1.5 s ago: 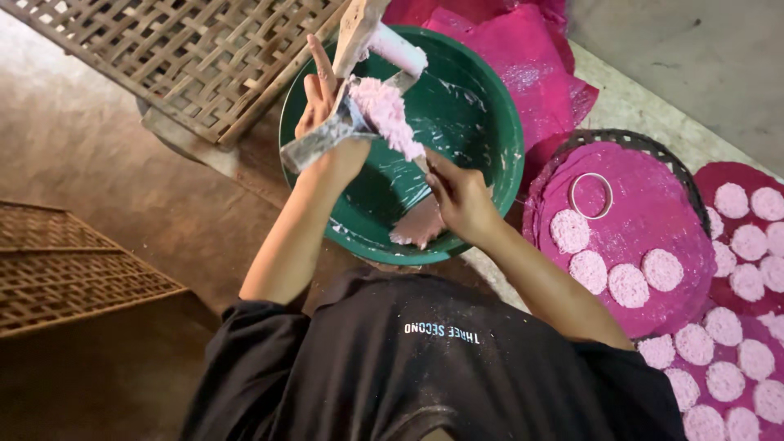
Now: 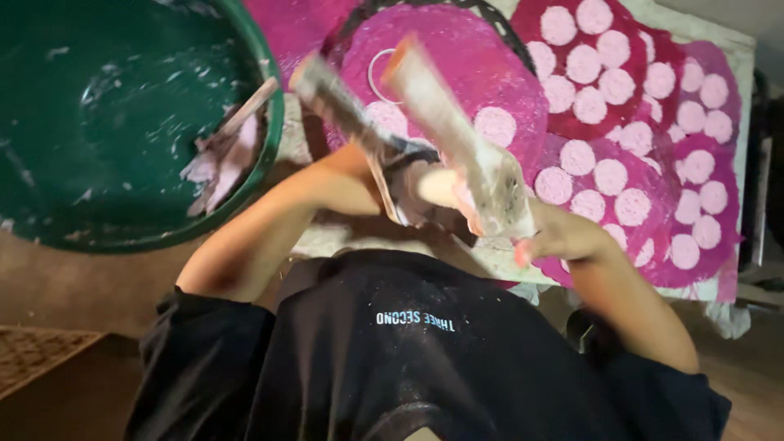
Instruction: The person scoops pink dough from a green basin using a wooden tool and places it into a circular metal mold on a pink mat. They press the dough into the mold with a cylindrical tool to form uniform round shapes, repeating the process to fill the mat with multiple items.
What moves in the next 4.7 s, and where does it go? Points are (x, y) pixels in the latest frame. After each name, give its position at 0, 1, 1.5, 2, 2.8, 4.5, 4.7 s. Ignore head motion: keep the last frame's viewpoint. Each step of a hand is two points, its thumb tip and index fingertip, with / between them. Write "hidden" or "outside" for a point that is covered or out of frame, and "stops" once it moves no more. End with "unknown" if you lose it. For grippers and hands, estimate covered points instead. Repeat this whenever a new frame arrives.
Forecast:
dough press base with brass barrel: (392, 165) (497, 155) (499, 160) (459, 153) (429, 159) (402, 134) (393, 134)
wooden press handle with white plunger: (478, 178) (543, 206) (551, 193) (518, 168) (482, 136) (443, 128) (434, 131)
circular ring mold: (391, 76) (391, 76) (418, 144) (402, 150) stops
round pink mat on black tray: (441, 92) (418, 116) (427, 131) stops
left hand: (413, 217)/(434, 177) (377, 183)/(346, 133) (394, 165)/(386, 130) (342, 106)/(333, 62) (369, 78)/(400, 65) (328, 42)/(371, 56) (324, 35)/(366, 41)
right hand: (506, 263)/(471, 196) (502, 268)/(505, 252) (523, 220)/(492, 210) (535, 227)/(469, 200) (535, 157)/(492, 188) (470, 149)/(467, 188) (467, 156)/(454, 183)

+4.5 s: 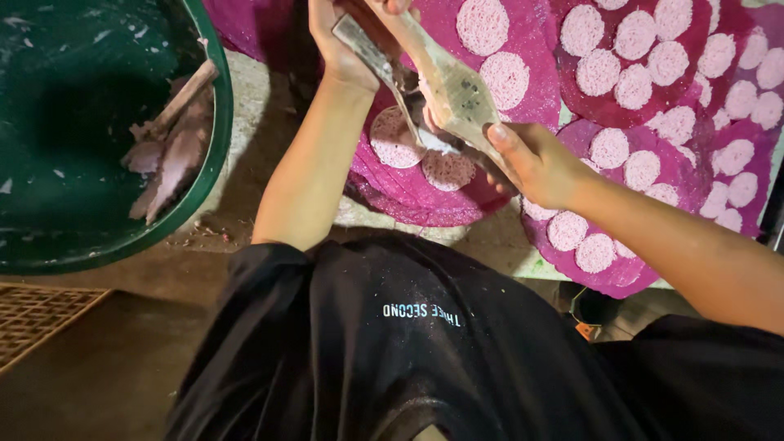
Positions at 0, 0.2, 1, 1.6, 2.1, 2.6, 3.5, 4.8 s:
dough press base with brass barrel: (408, 104) (396, 105) (609, 140) (493, 128) (451, 95) (448, 65) (442, 63) (419, 274)
wooden press handle with white plunger: (459, 98) (448, 102) (674, 173) (542, 117) (489, 78) (484, 57) (477, 55) (474, 323)
circular ring mold: (398, 137) (398, 137) (453, 89) (415, 33) stops
left hand: outside outside (433, 128)/(442, 37) outside outside outside outside (447, 356)/(508, 291)
right hand: (493, 129)/(483, 169) (488, 140)/(468, 163) (668, 236)/(582, 169) (577, 150)/(520, 159) (526, 96)/(511, 140) (517, 85)/(506, 112) (513, 75)/(498, 104) (500, 358)/(524, 259)

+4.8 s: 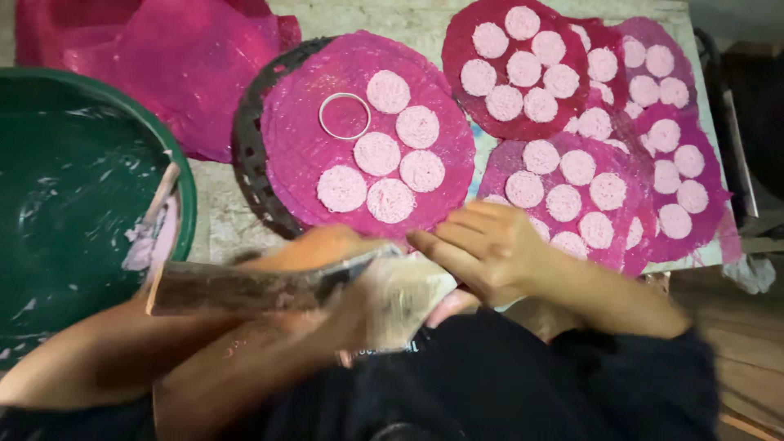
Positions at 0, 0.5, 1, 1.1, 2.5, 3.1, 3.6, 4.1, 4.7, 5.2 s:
dough press base with brass barrel: (349, 272) (245, 440) (67, 356) outside (26, 340) (25, 311) (3, 295) outside outside (42, 257)
wooden press handle with white plunger: (398, 300) outside (18, 272) outside outside outside (12, 189) outside outside (25, 145)
wooden dough spatula: (159, 200) (159, 200) (159, 200) (159, 200) hidden (102, 234) (11, 291) outside (62, 196) (67, 227)
left hand: (391, 338)/(421, 271) (244, 440)/(259, 394) (80, 361)/(82, 321) (79, 333)/(57, 308) (27, 298)/outside (30, 269)/outside (83, 281)/(34, 244) (22, 260)/outside outside (49, 229)/outside
right hand: (428, 325)/(421, 241) outside/(352, 411) (78, 202)/outside (67, 209)/outside (184, 196)/(201, 191) (141, 214)/(156, 209) (98, 277)/(75, 266) (88, 260)/(50, 254) (133, 216)/(105, 196) (107, 230)/(91, 222)

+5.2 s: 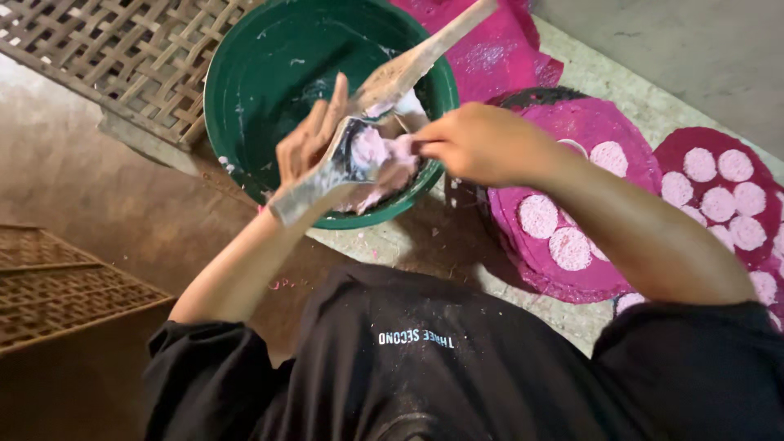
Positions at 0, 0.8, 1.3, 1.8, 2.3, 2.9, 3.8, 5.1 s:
dough press base with brass barrel: (349, 157) (349, 178) (301, 132) (253, 96) (445, 238) (564, 284) (625, 245) (570, 257)
wooden press handle with white plunger: (404, 76) (427, 121) (331, 51) (255, 26) (564, 186) (633, 328) (659, 302) (618, 255)
wooden dough spatula: (410, 147) (433, 183) (382, 182) (379, 167) (430, 186) stops
round pink mat on black tray: (573, 196) (573, 196) (573, 196) (573, 196) (573, 196) (573, 196) (539, 187) (551, 204)
left hand: (364, 139)/(339, 87) (375, 193)/(374, 129) (343, 129)/(309, 80) (293, 104)/(258, 72) (460, 256)/(482, 220) (592, 316)/(605, 301) (435, 191)/(427, 163) (546, 173)/(591, 150)
right hand: (429, 164)/(413, 151) (414, 193)/(413, 179) (408, 197)/(393, 178) (415, 189)/(403, 171) (525, 217)/(567, 107) (614, 349)/(675, 311) (600, 337)/(606, 329) (644, 285)/(574, 302)

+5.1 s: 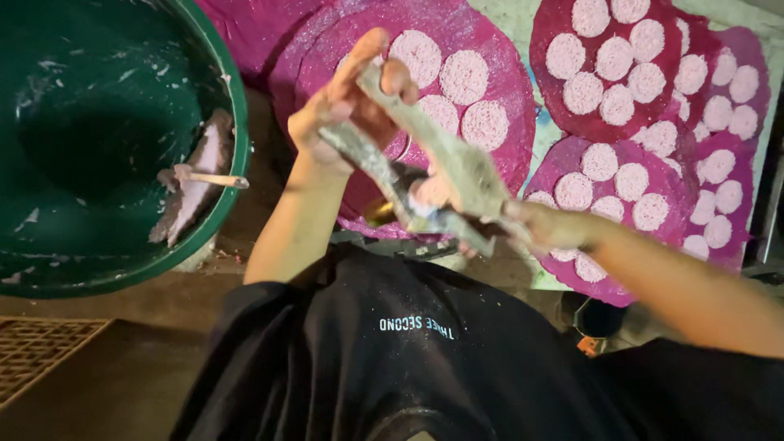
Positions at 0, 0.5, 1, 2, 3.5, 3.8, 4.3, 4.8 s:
dough press base with brass barrel: (410, 196) (402, 125) (380, 123) (370, 84) (548, 158) (451, 158) (393, 160) (401, 151)
wooden press handle with white plunger: (463, 178) (441, 96) (414, 106) (410, 72) (590, 188) (497, 162) (421, 139) (422, 132)
circular ring mold: (386, 141) (386, 141) (386, 141) (386, 141) (400, 188) stops
left hand: (327, 105)/(377, 52) (286, 14)/(320, 4) (278, 20)/(299, 14) outside (403, 210)/(376, 151) (362, 151)/(388, 99) (278, 65)/(322, 85) (308, 64)/(329, 85)
right hand: (505, 201)/(452, 228) (494, 119)/(471, 139) (455, 122)/(453, 173) (448, 97)/(441, 137) (582, 250)/(533, 200) (525, 229)/(477, 216) (457, 158)/(475, 188) (448, 155)/(468, 165)

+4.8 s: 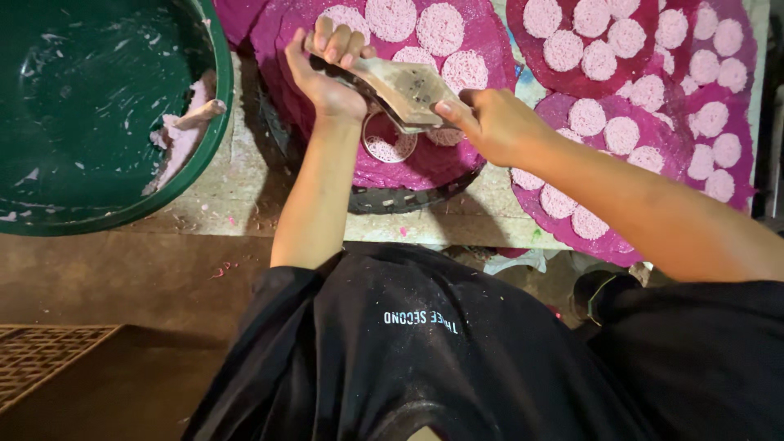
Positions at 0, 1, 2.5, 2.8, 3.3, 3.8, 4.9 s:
dough press base with brass barrel: (392, 110) (381, 109) (501, 112) (329, 253) (275, 401) (43, 284) (23, 206)
wooden press handle with white plunger: (410, 89) (395, 92) (534, 109) (369, 279) outside (58, 149) outside
wooden dough spatula: (196, 116) (196, 116) (196, 116) (196, 116) (196, 116) hidden (218, 151)
circular ring mold: (390, 136) (390, 136) (286, 84) (270, 89) stops
left hand: (297, 31)/(319, 52) (270, 19)/(306, 39) (327, 128)/(266, 49) (366, 283)/(377, 232) (266, 386)/(288, 337) (82, 304)/(90, 268) (37, 160)/outside
right hand: (437, 106)/(459, 122) (426, 103)/(440, 125) (532, 173)/(501, 156) (419, 300)/(422, 230) (348, 429)/(358, 359) (164, 72)/(100, 58) (242, 161)/(237, 153)

